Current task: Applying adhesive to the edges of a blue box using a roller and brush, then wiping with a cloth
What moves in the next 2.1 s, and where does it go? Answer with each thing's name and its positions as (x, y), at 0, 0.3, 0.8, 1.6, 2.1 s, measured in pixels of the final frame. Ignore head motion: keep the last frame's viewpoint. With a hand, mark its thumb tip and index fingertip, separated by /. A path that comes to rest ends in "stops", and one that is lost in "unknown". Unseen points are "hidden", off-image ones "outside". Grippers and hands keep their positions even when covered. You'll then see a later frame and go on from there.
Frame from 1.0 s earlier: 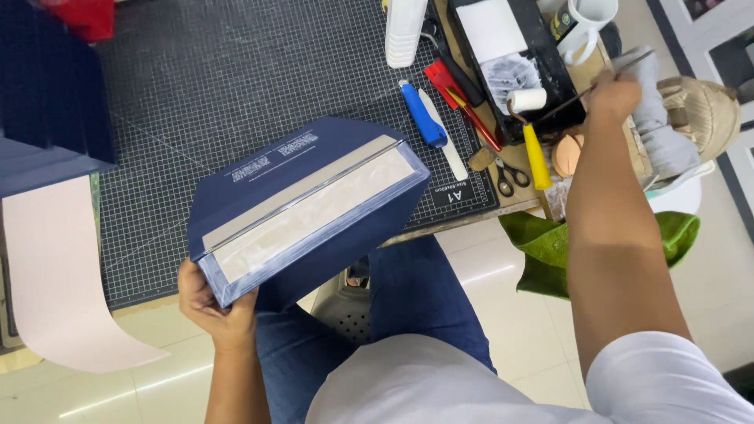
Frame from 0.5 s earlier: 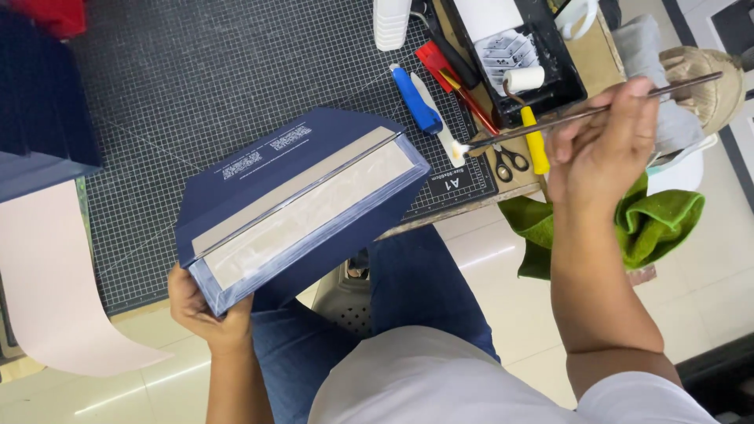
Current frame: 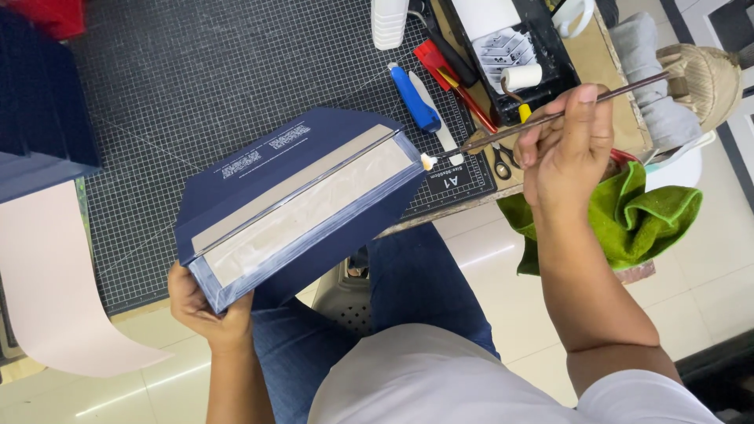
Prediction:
long thin glue brush: (547, 118) (558, 116) (547, 119) (558, 118) (625, 97)
right hand: (588, 92)/(554, 111) (601, 91)/(563, 110) (587, 94)/(558, 113) (592, 95)/(560, 114) (674, 85)/(636, 92)

